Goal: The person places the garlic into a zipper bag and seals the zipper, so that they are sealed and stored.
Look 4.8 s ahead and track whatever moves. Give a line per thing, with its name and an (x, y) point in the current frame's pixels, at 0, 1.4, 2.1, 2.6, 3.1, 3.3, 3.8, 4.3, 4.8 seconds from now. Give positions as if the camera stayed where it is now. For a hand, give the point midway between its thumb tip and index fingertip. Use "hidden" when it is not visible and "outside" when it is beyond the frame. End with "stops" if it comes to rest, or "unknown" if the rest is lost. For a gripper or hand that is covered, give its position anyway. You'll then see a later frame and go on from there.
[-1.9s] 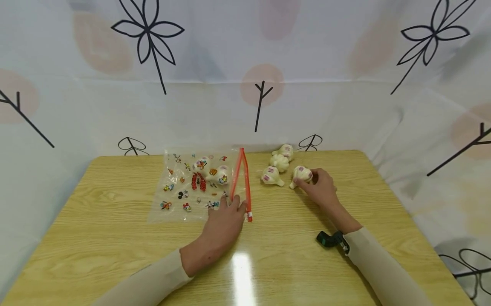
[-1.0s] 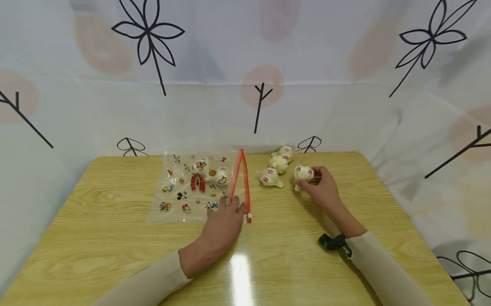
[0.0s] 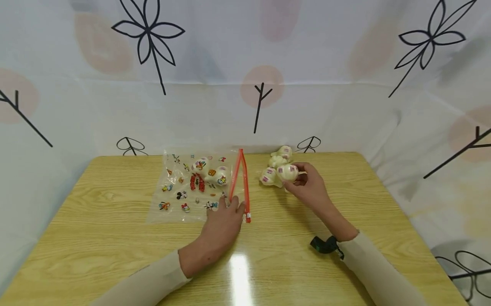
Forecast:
white garlic bulb: (288, 173) (259, 176) (245, 181) (240, 180) (236, 178) (233, 178) (226, 175) stops
right hand: (295, 175) (266, 178) (251, 182) (245, 181) (243, 179) (243, 178) stops

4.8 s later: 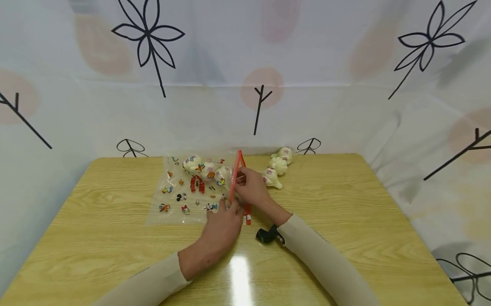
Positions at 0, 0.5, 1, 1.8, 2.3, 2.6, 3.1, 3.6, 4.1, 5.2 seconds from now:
white garlic bulb: (270, 178) (270, 178) (270, 178) (270, 178) (269, 178) (267, 178) (266, 180) (262, 184) (260, 185) (246, 181)
right hand: (239, 179) (239, 180) (242, 184) (266, 180) (272, 176) (273, 177) (270, 180) (269, 184) (266, 186) (251, 179)

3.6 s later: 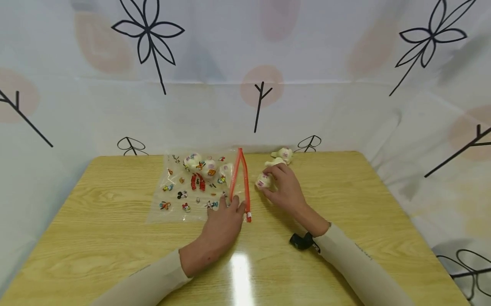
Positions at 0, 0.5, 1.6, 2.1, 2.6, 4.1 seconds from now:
white garlic bulb: (263, 181) (261, 183) (246, 178) (242, 175) (239, 174) (216, 178)
right hand: (269, 182) (267, 183) (252, 177) (249, 175) (246, 172) (234, 178)

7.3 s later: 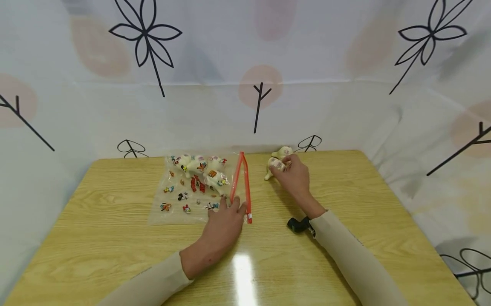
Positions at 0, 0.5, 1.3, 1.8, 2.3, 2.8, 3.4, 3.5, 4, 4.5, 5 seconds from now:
white garlic bulb: (276, 166) (271, 170) (270, 174) (267, 174) (259, 176) (252, 179) (246, 178) (245, 178) (238, 176) (231, 175) (226, 175)
right hand: (284, 164) (279, 170) (277, 175) (274, 176) (267, 178) (259, 179) (256, 178) (254, 177) (250, 176) (245, 177) (242, 178)

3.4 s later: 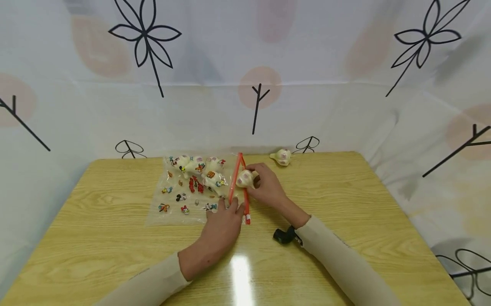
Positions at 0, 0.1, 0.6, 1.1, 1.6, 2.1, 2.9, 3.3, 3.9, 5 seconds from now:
white garlic bulb: (245, 178) (244, 178) (237, 177) (230, 176) (225, 176) stops
right hand: (254, 178) (252, 178) (248, 177) (243, 178) (240, 178) (237, 175) (237, 178) (239, 179) (246, 180) (277, 164)

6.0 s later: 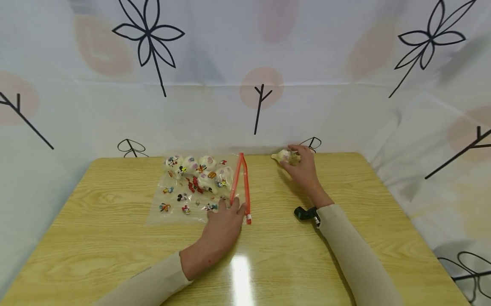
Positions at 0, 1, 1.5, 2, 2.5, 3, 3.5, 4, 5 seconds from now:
white garlic bulb: (285, 157) (285, 158) (282, 163) (274, 168) (266, 170) (256, 175) (246, 178) (237, 179) (226, 182)
right hand: (292, 155) (292, 158) (290, 162) (281, 167) (274, 171) (264, 174) (255, 177) (246, 180) (241, 185)

